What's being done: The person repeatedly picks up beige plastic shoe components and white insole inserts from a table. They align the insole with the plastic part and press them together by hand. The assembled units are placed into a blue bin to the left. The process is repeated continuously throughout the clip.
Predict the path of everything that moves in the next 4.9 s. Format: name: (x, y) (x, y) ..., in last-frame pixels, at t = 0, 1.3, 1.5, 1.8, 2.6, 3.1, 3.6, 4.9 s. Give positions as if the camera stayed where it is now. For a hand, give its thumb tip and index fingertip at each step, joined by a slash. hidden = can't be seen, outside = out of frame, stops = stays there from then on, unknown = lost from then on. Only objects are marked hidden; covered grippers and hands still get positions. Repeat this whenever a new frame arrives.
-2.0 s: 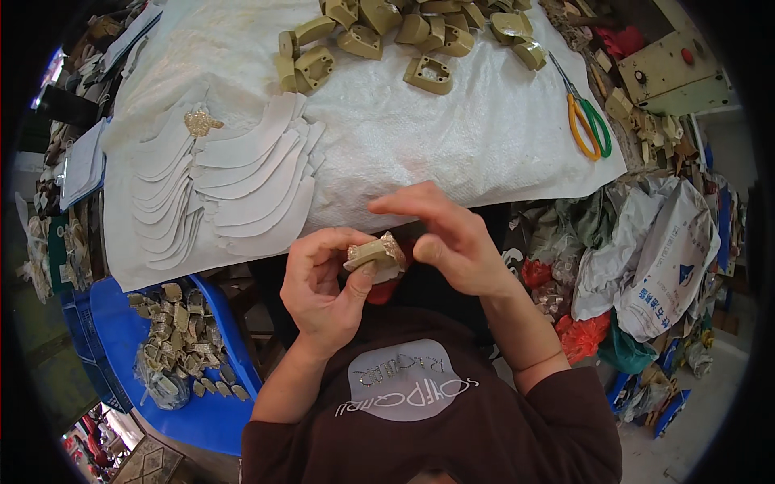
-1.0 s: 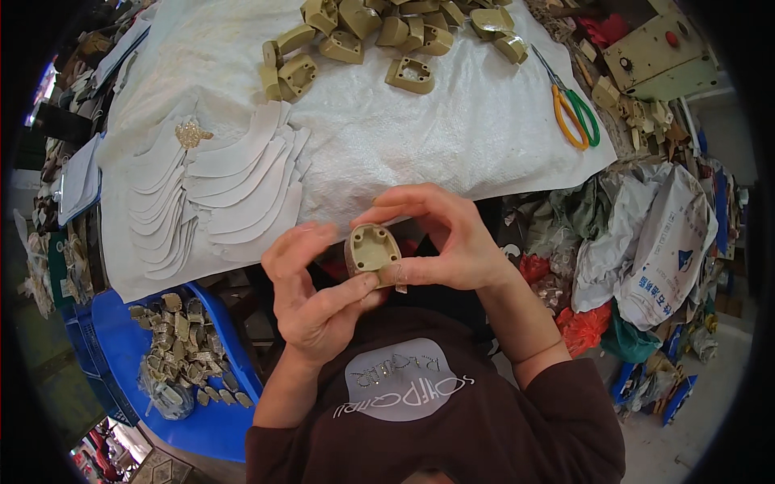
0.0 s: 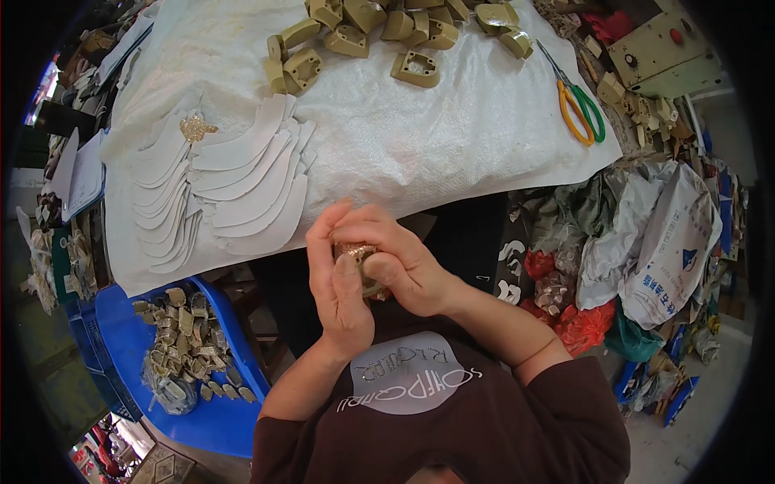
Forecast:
beige plastic heel with glitter wrap: (361, 269) (339, 243) (362, 240) (367, 246) (374, 238) (280, 250) hidden hidden
white curved insert with glitter face: (245, 146) (245, 146) (245, 146) (245, 146) (245, 146) (245, 146) (245, 146) (324, 192)
left hand: (337, 260)/(332, 204) (327, 273)/(300, 187) (380, 267)/(324, 195) (373, 269)/(349, 215) (391, 237)/(350, 221) (296, 259)/(252, 240) (166, 324)/(141, 316) (302, 197)/(323, 161)
right hand: (362, 265)/(337, 239) (358, 260)/(362, 197) (363, 250)/(363, 209) (381, 197)/(364, 218) (382, 205)/(361, 197) (329, 222)/(311, 188) (270, 146)/(257, 141) (405, 84)/(413, 67)

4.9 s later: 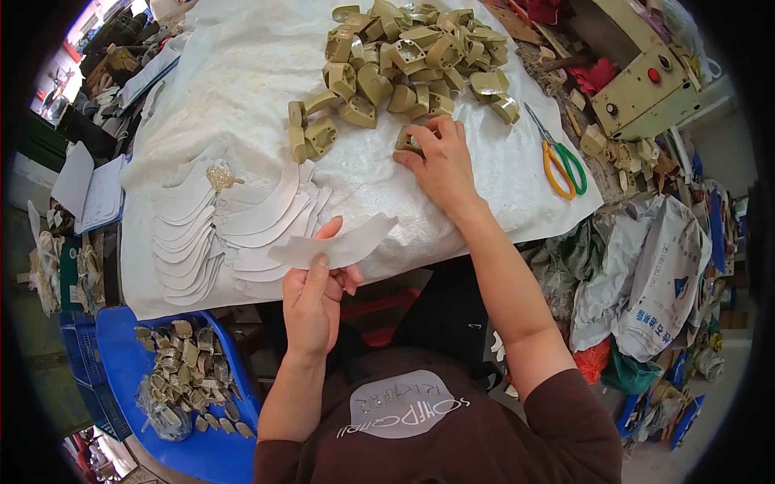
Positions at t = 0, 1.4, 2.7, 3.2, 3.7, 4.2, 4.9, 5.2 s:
beige plastic heel block: (411, 142) (365, 288) (371, 302) (322, 277) (375, 302) (366, 288) (378, 297) (372, 290)
white curved insert with glitter face: (335, 248) (330, 280) hidden (301, 278) (376, 281) (368, 275) (385, 288) (384, 301)
left hand: (319, 252)/(336, 222) (329, 289)/(352, 263) (366, 294)/(357, 296) (325, 292)/(316, 294) (369, 321)/(369, 321) (364, 304)/(362, 300) (371, 304)/(365, 300) (373, 297)/(362, 291)
right hand: (406, 152)/(414, 137) (367, 285)/(369, 274) (380, 316)/(364, 299) (370, 307)/(368, 277) (416, 272)/(388, 276) (403, 283)/(371, 273) (389, 287)/(370, 260) (380, 287)/(380, 276)

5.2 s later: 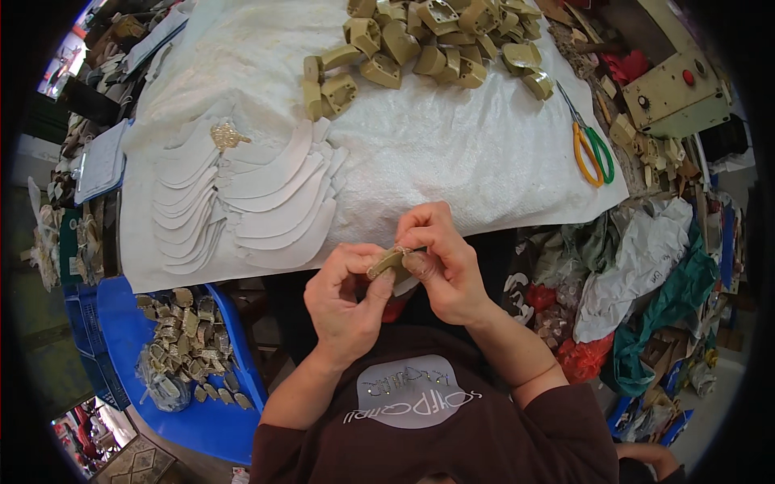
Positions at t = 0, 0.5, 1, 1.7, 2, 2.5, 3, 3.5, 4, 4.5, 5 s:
beige plastic heel block: (390, 265) (398, 272) (410, 266) (395, 303) (372, 279) (360, 259) (377, 266) (387, 263) (376, 260) (159, 350) hidden
white curved insert with glitter face: (401, 277) (407, 282) (391, 267) (376, 292) (356, 253) (346, 250) (378, 246) (394, 235) (384, 234) (160, 345) hidden
left hand: (390, 272)/(379, 265) (395, 279)/(383, 270) (378, 298)/(369, 228) (361, 294)/(364, 219) (349, 265)/(337, 214) (361, 272)/(332, 205) (379, 285)/(357, 237) (401, 271)/(366, 250) (388, 263)/(356, 249) (168, 340)/(145, 340) (291, 228)/(286, 201)
right hand: (399, 262)/(400, 249) (415, 266)/(406, 246) (420, 286)/(416, 224) (379, 267)/(369, 277) (398, 282)/(355, 250) (379, 275)/(377, 223) (400, 231)/(382, 237) (409, 227)/(386, 230) (388, 244)/(371, 222) (320, 186)/(307, 172) (307, 164)/(308, 167)

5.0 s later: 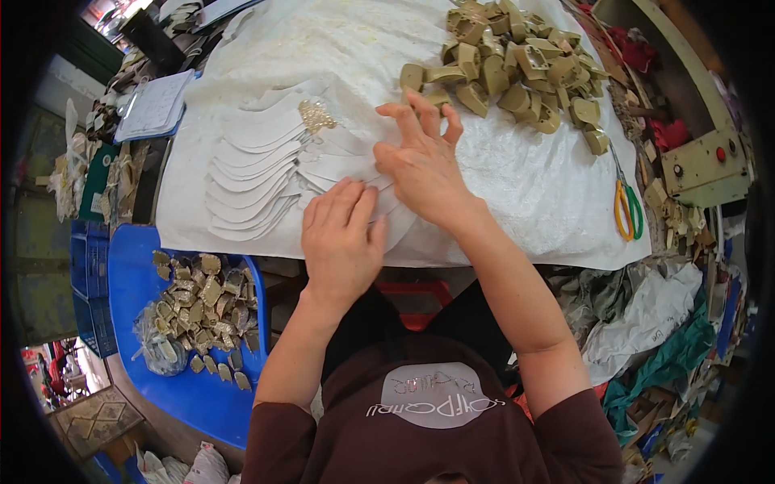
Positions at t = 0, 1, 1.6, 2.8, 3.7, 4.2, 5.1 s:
beige plastic heel block: (436, 99) hidden (520, 162) (540, 166) (549, 181) (574, 213) (470, 279)
beige plastic heel block: hidden hidden (542, 170) (535, 148) (520, 135) stops
white curved insert with glitter face: (351, 168) (387, 157) (398, 165) (400, 194) (493, 245) (471, 234) (433, 252)
left hand: (365, 221)/(368, 194) (379, 173)/(391, 158) (390, 177)/(397, 152) (382, 212)/(396, 202) (462, 270)/(481, 239) (456, 255)/(471, 226) (419, 261)/(448, 243)
right hand: (390, 165)/(390, 167) (411, 127)/(397, 116) (527, 162)/(539, 151) (537, 176)/(538, 150) (540, 185)/(567, 179) (571, 215)/(582, 200) (462, 273)/(488, 269)

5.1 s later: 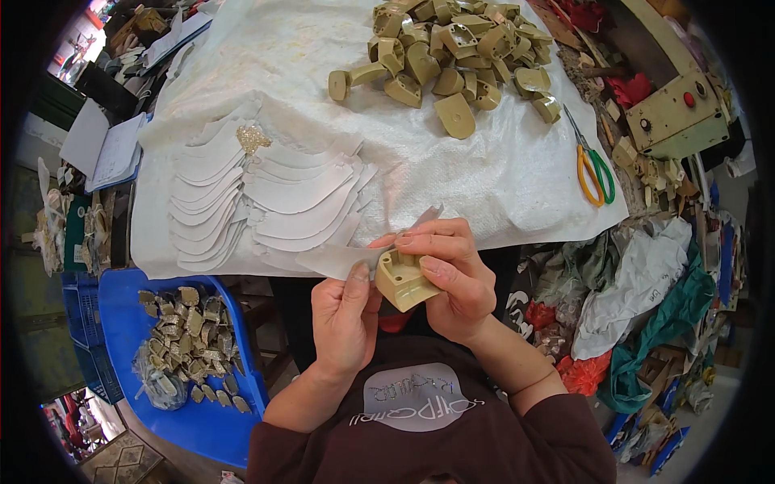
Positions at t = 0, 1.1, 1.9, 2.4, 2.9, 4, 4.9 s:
beige plastic heel block: (404, 277) (400, 250) (399, 264) (403, 286) (425, 276) (409, 277) (421, 288)
white curved insert with glitter face: (363, 255) (389, 263) (397, 279) (427, 255) (436, 260) (423, 264) (430, 280)
left hand: (355, 266)/(385, 242) (383, 264)/(387, 243) (397, 278)/(395, 275) (402, 302)/(390, 303) (406, 289)/(408, 285) (400, 296)/(406, 290) (412, 298)/(409, 296)
right hand: (404, 271)/(419, 264) (412, 268)/(408, 253) (409, 282)/(409, 264) (447, 265)/(434, 241) (469, 265)/(438, 268) (448, 252)/(430, 255) (425, 274)/(408, 240)

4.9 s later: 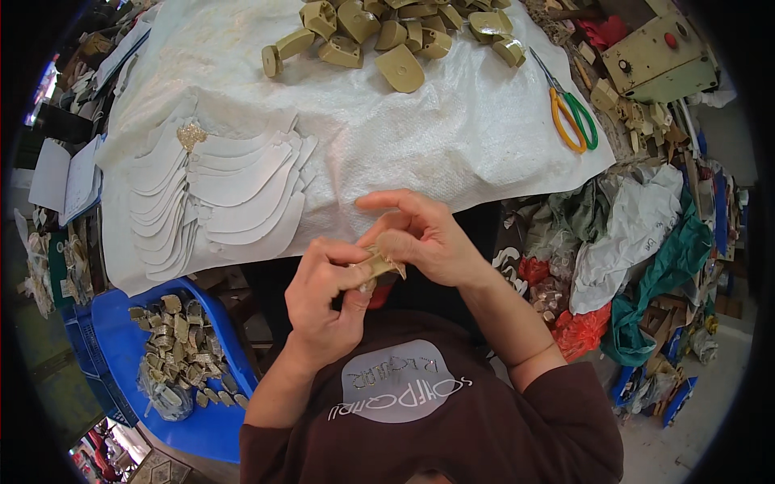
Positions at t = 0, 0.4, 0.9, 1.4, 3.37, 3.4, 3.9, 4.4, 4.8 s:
beige plastic heel block: (379, 265) (364, 250) (376, 260) (367, 266) (358, 258) (356, 256) (366, 250) (308, 252) hidden
white curved insert with glitter face: (387, 255) (377, 263) (382, 270) (346, 261) (350, 234) (348, 234) (359, 218) (307, 224) hidden
left hand: (372, 277)/(365, 276) (358, 259)/(347, 250) (370, 263)/(359, 255) (341, 277)/(340, 206) (349, 280)/(332, 229) (351, 278)/(333, 229) (380, 252)/(347, 244) (325, 264)/(278, 247) (153, 356)/(133, 362)
right hand: (380, 250)/(359, 213) (371, 250)/(372, 231) (398, 261)/(391, 236) (380, 291)/(380, 205) (370, 226)/(359, 224) (368, 226)/(359, 222) (378, 214)/(358, 208) (322, 245)/(308, 206) (288, 182)/(274, 169)

